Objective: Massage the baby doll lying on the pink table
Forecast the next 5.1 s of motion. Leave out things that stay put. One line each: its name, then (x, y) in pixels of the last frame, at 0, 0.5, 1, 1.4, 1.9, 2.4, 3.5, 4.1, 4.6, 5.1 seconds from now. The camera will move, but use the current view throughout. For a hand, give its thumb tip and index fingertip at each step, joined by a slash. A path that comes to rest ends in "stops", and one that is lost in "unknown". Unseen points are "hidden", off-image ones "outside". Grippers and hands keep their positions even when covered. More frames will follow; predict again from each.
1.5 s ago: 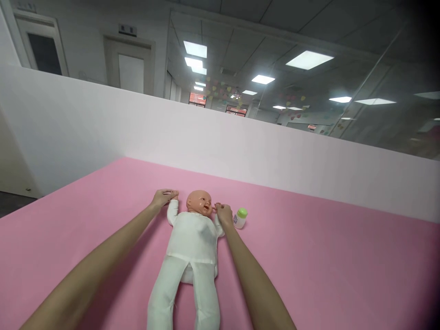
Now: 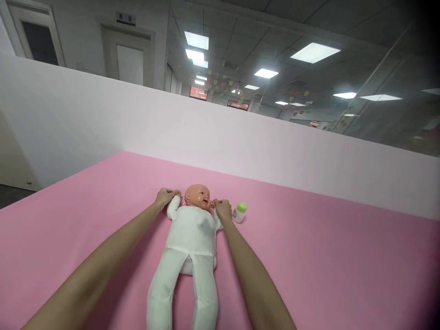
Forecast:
left hand: (182, 191)/(177, 195) (161, 237)/(166, 236) (175, 206)/(176, 201) (181, 194)/(175, 198) (174, 204)/(176, 201) (163, 238)/(166, 233) (167, 220)/(169, 215) (175, 198)/(175, 195) (182, 196)/(176, 200) (164, 231)/(167, 230)
right hand: (216, 200)/(213, 206) (227, 237)/(219, 235) (224, 221)/(220, 218) (216, 201)/(215, 207) (220, 211)/(217, 207) (227, 246)/(221, 247) (224, 226)/(221, 222) (226, 207)/(221, 205) (214, 202)/(212, 207) (216, 242)/(212, 238)

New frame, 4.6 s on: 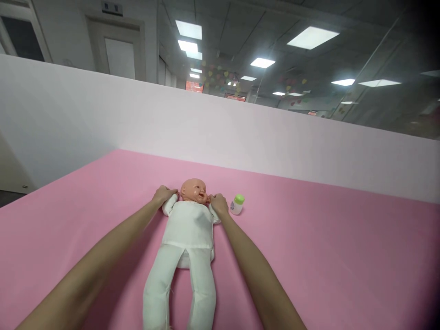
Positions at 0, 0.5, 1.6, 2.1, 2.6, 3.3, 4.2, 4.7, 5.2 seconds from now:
left hand: (179, 191)/(173, 195) (159, 226)/(163, 225) (137, 206)/(130, 214) (170, 204)/(171, 201) (240, 202)/(239, 208) (213, 185)/(228, 194) (190, 184)/(226, 176) (186, 182)/(226, 171) (198, 195)/(198, 188)
right hand: (211, 195)/(210, 200) (214, 234)/(210, 230) (243, 221)/(248, 226) (253, 213)/(251, 206) (242, 211)/(242, 200) (225, 215)/(231, 197) (201, 205)/(219, 169) (207, 208)/(224, 167) (195, 202)/(191, 186)

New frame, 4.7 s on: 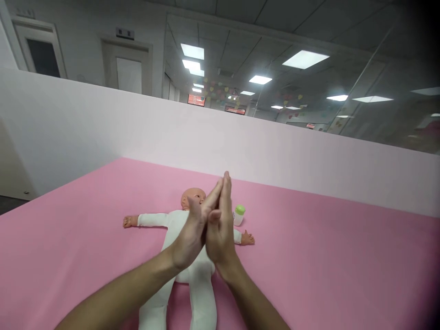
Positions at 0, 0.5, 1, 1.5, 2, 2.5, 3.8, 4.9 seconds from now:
left hand: (189, 190)/(225, 180) (198, 204)/(198, 197) (192, 228)/(188, 212) (190, 236)/(189, 218) (192, 228)/(186, 211) (181, 235)/(175, 217) (190, 249)/(191, 223) (195, 247)/(203, 230)
right hand: (207, 216)/(224, 177) (196, 210)/(192, 194) (189, 230)/(194, 215) (196, 237)/(195, 224) (191, 230)/(196, 214) (200, 237)/(205, 222) (194, 244)/(190, 227) (194, 246)/(188, 230)

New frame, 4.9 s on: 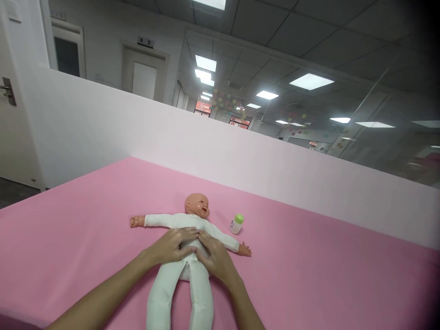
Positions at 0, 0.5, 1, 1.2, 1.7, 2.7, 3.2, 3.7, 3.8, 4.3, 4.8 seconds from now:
left hand: (197, 249)/(206, 234) (192, 233)/(190, 216) (183, 225)/(178, 226) (173, 218)/(168, 224) (147, 222)/(142, 224) (120, 280)/(115, 274) unknown
right hand: (196, 248)/(192, 232) (197, 234)/(203, 221) (210, 234)/(210, 237) (224, 231)/(220, 238) (239, 237)/(240, 249) (242, 239)/(241, 244) (242, 237)/(238, 244) (246, 234)/(240, 236) (233, 224)/(227, 225) (222, 218)/(220, 230) (243, 227)/(240, 237)

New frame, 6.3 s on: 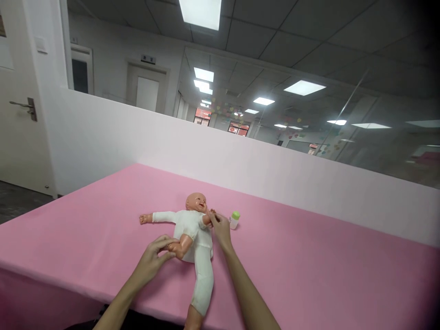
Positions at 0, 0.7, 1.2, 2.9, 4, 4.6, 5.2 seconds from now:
left hand: (177, 249)/(181, 247) (142, 303)/(151, 292) (179, 249)/(183, 244) (168, 250)/(172, 245) (175, 238)/(178, 233) (146, 270)/(151, 260) (155, 278)/(160, 268)
right hand: (210, 211)/(210, 222) (236, 223)/(237, 232) (212, 211)/(210, 221) (225, 211)/(225, 219) (213, 210)/(213, 220) (231, 218)/(230, 225) (232, 220)/(232, 225)

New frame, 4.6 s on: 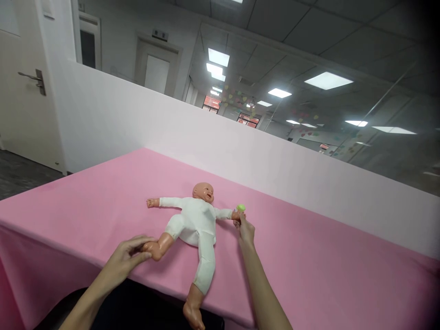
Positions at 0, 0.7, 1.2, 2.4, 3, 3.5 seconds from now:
left hand: (155, 250)/(160, 242) (164, 258)/(168, 250) (152, 298)/(154, 282) (169, 194)/(164, 193) (201, 204)/(198, 207) (164, 191)/(161, 192)
right hand: (238, 210)/(236, 217) (238, 212)/(237, 217) (241, 228)/(244, 231) (224, 308)/(221, 293) (210, 237)/(205, 231) (228, 307)/(225, 296)

